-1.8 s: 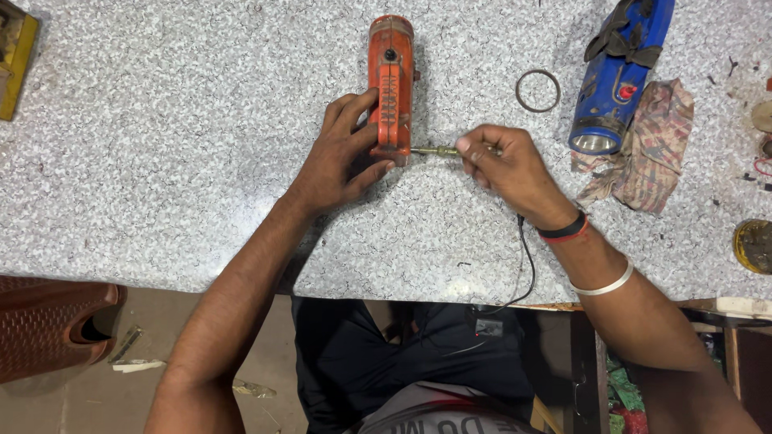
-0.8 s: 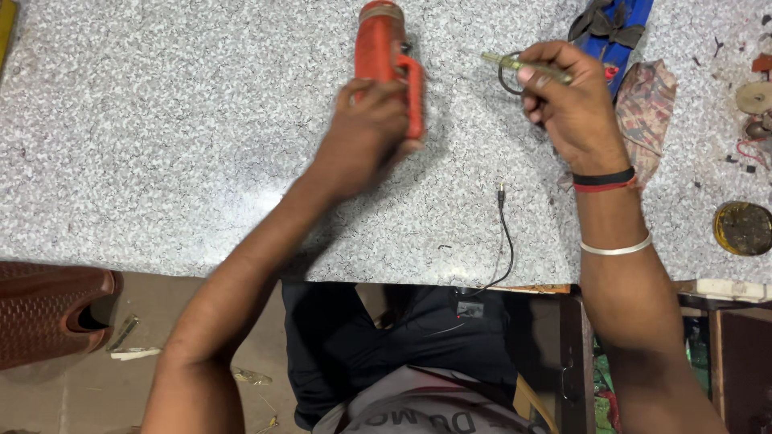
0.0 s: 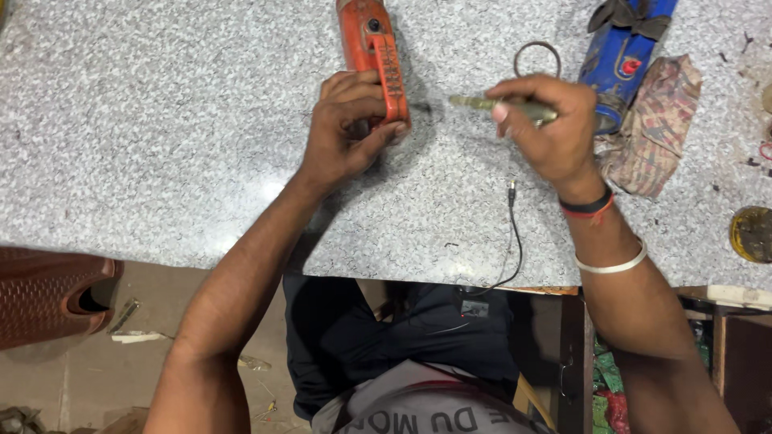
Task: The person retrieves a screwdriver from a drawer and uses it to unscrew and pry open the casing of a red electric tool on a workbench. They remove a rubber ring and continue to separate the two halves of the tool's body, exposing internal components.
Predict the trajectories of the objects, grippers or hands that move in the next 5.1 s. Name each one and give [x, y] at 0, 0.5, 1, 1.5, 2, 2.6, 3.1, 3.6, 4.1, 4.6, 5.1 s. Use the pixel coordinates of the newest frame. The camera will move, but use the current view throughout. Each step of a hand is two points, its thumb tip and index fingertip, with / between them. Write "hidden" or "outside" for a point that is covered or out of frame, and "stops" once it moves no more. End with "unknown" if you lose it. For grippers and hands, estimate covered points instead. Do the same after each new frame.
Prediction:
red flashlight: [373, 60] [372, 57] [372, 57] [370, 53] [368, 55] [369, 57] [371, 59] [366, 60] [415, 93] [417, 102] [407, 112]
tester screwdriver: [495, 105] [477, 137] [447, 156] [447, 151] [436, 148] [475, 112] [456, 133] [559, 108] [469, 133] [457, 146] [454, 151]
left hand: [405, 130]/[398, 118] [422, 127]/[411, 117] [416, 127]/[414, 113] [414, 121]/[411, 111] [413, 122]/[409, 111] [415, 132]/[402, 109] [411, 134]/[401, 105] [394, 111]/[386, 111] [434, 166]/[406, 162] [421, 151]/[395, 161] [412, 113]/[386, 50]
right hand: [491, 105]/[489, 93] [472, 133]/[471, 125] [449, 165]/[447, 151] [449, 156]/[450, 145] [433, 153]/[436, 139] [473, 123]/[472, 110] [448, 138]/[446, 124] [552, 57]/[542, 91] [433, 109]/[440, 136] [434, 119]/[429, 140] [438, 132]/[419, 128]

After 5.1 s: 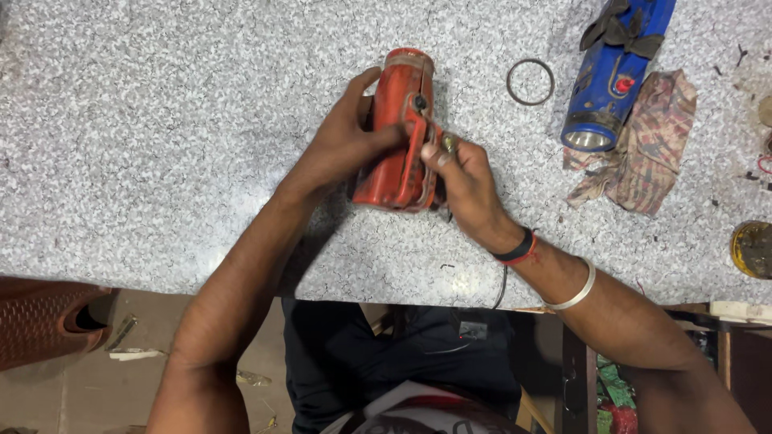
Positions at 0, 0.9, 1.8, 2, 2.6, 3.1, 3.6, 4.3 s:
red flashlight: [401, 130] [424, 147] [410, 120] [408, 117] [412, 120] [414, 124] stops
tester screwdriver: [449, 169] [492, 132] [515, 77] [513, 80] [502, 87] [504, 89] stops
left hand: [405, 132]/[378, 68] [415, 166]/[429, 81] [414, 133]/[402, 61] [413, 131]/[399, 58] [410, 136]/[391, 33] [417, 140]/[394, 37] [417, 137]/[391, 38] [420, 137]/[398, 42]
right hand: [432, 150]/[413, 146] [480, 106]/[464, 106] [551, 68]/[532, 76] [542, 67]/[529, 77] [508, 83]/[501, 88] [508, 86]/[502, 87] [505, 92]/[500, 92] [514, 89]/[505, 89]

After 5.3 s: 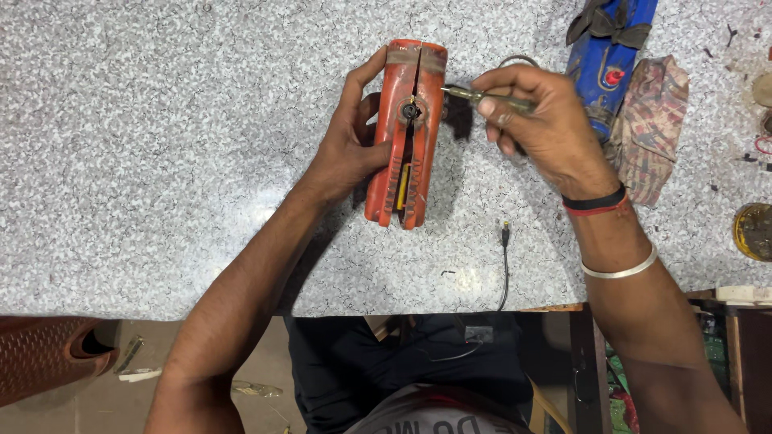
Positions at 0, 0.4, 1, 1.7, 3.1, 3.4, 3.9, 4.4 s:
red flashlight: [407, 133] [397, 143] [386, 153] [378, 137] [368, 140] [377, 147] [386, 154] [380, 147]
tester screwdriver: [487, 99] [478, 117] [463, 134] [462, 116] [454, 129] [459, 154] [465, 160] [472, 141]
left hand: [414, 146]/[382, 52] [407, 157]/[390, 61] [395, 169]/[388, 70] [389, 145]/[373, 52] [379, 144]/[369, 57] [387, 161]/[382, 69] [395, 173]/[388, 78] [391, 163]/[378, 64]
right hand: [490, 101]/[483, 92] [469, 125]/[470, 115] [447, 131]/[455, 124] [473, 116]/[464, 111] [468, 120]/[442, 138] [454, 142]/[450, 175] [453, 170]/[448, 191] [451, 164]/[461, 114]

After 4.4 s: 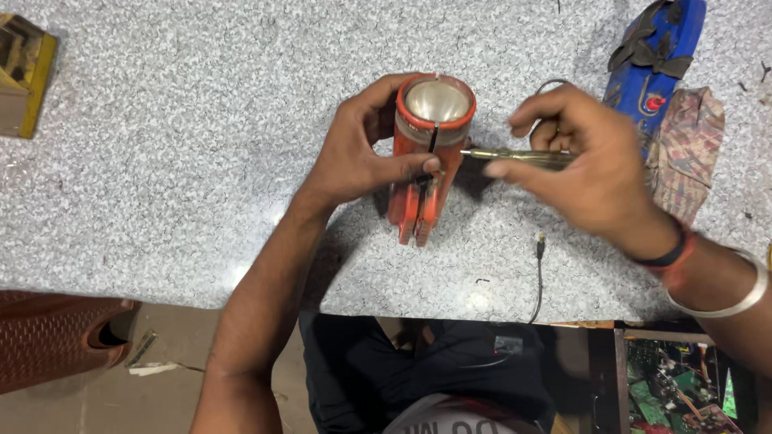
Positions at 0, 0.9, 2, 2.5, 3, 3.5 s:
red flashlight: [428, 157] [423, 153] [440, 175] [434, 172] [437, 174] [436, 164]
tester screwdriver: [519, 156] [517, 152] [516, 198] [507, 189] [512, 185] [519, 170]
left hand: [438, 172]/[433, 81] [433, 166]/[428, 80] [443, 205]/[451, 116] [441, 198]/[445, 106] [446, 199]/[445, 107] [447, 184]/[444, 95]
right hand: [497, 176]/[510, 131] [519, 158]/[508, 150] [500, 210]/[501, 200] [505, 189]/[509, 200] [502, 199]/[498, 185] [502, 177]/[517, 159]

